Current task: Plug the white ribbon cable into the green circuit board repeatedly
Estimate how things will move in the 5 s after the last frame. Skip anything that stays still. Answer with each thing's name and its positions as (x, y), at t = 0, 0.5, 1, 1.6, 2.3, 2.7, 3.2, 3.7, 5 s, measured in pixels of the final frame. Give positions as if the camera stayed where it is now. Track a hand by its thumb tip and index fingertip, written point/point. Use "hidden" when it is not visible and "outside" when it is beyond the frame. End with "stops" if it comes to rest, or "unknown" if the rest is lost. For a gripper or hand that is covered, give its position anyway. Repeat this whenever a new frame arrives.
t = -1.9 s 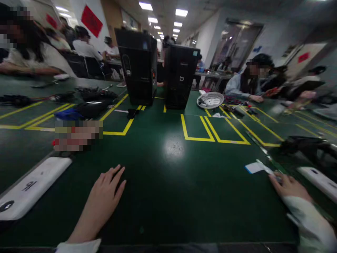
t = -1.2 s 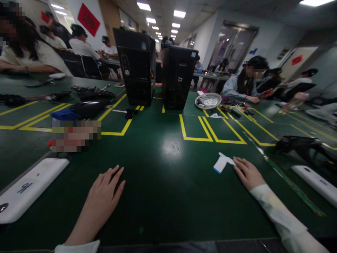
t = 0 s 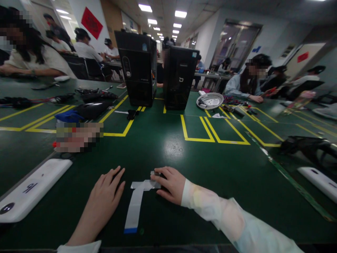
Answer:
white ribbon cable: (137, 197) (137, 197) (137, 197) (137, 197) (137, 197) (137, 197) (137, 197) (137, 197) (162, 181)
long green circuit board: (282, 172) (282, 172) (285, 174) (271, 174) (248, 165) (212, 157) (162, 155) (158, 155) (160, 154)
left hand: (123, 183)/(123, 170) (124, 183)/(123, 169) (123, 183)/(123, 169) (124, 183)/(123, 170) (124, 183)/(123, 170) (123, 183)/(123, 169) (124, 183)/(122, 169) (124, 183)/(123, 170) (177, 189)/(178, 172)
right hand: (157, 193)/(152, 176) (239, 146)/(250, 144) (255, 153)/(262, 157) (268, 180)/(278, 173) (278, 179)/(279, 174) (237, 165)/(238, 157) (186, 162)/(189, 153) (185, 165)/(185, 154) (187, 166)/(181, 160)

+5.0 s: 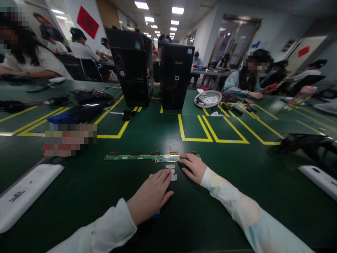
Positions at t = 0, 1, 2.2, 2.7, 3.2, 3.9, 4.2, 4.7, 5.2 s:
white ribbon cable: (157, 184) (163, 182) (164, 179) (163, 179) (163, 179) (159, 183) stops
long green circuit board: (152, 157) (152, 157) (152, 157) (153, 157) (153, 157) (153, 157) (154, 156) (274, 165) (274, 165)
left hand: (172, 193)/(174, 175) (175, 189)/(174, 170) (177, 187)/(175, 169) (179, 187)/(175, 169) (182, 187)/(175, 168) (160, 176)/(160, 165) (122, 197)/(126, 179) (113, 187)/(111, 174) (114, 187)/(112, 173)
right hand: (183, 168)/(177, 162) (183, 168)/(177, 161) (183, 168)/(177, 162) (183, 168)/(177, 162) (184, 169)/(177, 162) (183, 168)/(177, 161) (183, 168)/(177, 161) (177, 178)/(170, 167) (178, 178)/(171, 167)

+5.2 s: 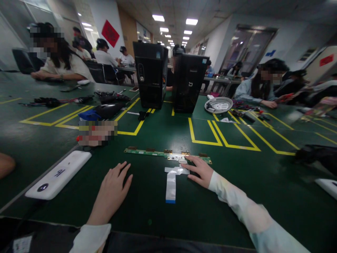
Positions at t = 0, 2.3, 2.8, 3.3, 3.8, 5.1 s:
white ribbon cable: (171, 179) (260, 167) (233, 161) (174, 158) (149, 182) (147, 187)
right hand: (189, 176)/(182, 165) (275, 175)/(278, 176) (249, 169)/(246, 162) (189, 160)/(185, 153) (167, 182)/(162, 170) (243, 153)/(255, 150)

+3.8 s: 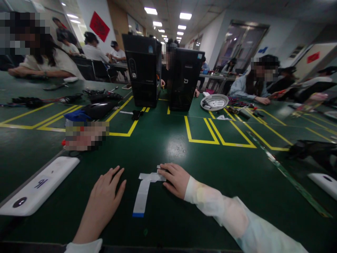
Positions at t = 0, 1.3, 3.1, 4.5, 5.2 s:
long green circuit board: (282, 169) (282, 169) (262, 178) (169, 162) (163, 161)
right hand: (164, 185)/(158, 172) (239, 150)/(251, 147) (280, 195)/(292, 192) (190, 167)/(191, 157) (189, 173)/(184, 164)

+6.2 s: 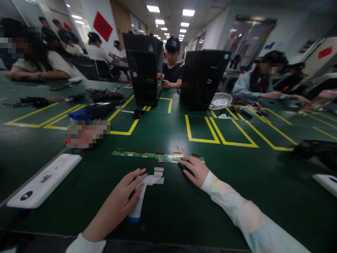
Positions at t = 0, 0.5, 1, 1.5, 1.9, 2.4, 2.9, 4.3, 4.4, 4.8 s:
white ribbon cable: (142, 191) (153, 189) (165, 186) (166, 179) (166, 179) (166, 179) (166, 179) (166, 179) (167, 179) (162, 182)
left hand: (142, 188)/(149, 175) (166, 194)/(175, 178) (177, 189)/(179, 173) (180, 193)/(178, 171) (182, 196)/(178, 172) (183, 199)/(178, 173) (183, 197)/(178, 172) (181, 186)/(180, 169) (178, 182)/(179, 167) (155, 164)/(156, 155)

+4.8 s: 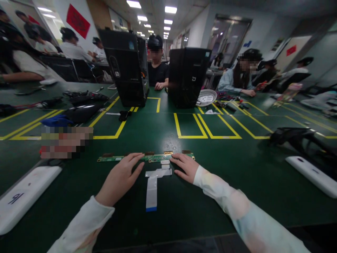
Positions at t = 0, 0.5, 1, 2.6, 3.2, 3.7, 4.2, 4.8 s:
white ribbon cable: (153, 183) (153, 183) (153, 183) hidden (248, 159) (205, 162) (137, 184) (130, 200)
long green circuit board: (146, 158) (147, 157) (260, 160) stops
left hand: (144, 165)/(145, 157) (105, 199)/(105, 185) (114, 185)/(111, 175) stops
right hand: (175, 171)/(170, 160) (175, 171)/(170, 160) (169, 179)/(162, 166) unknown

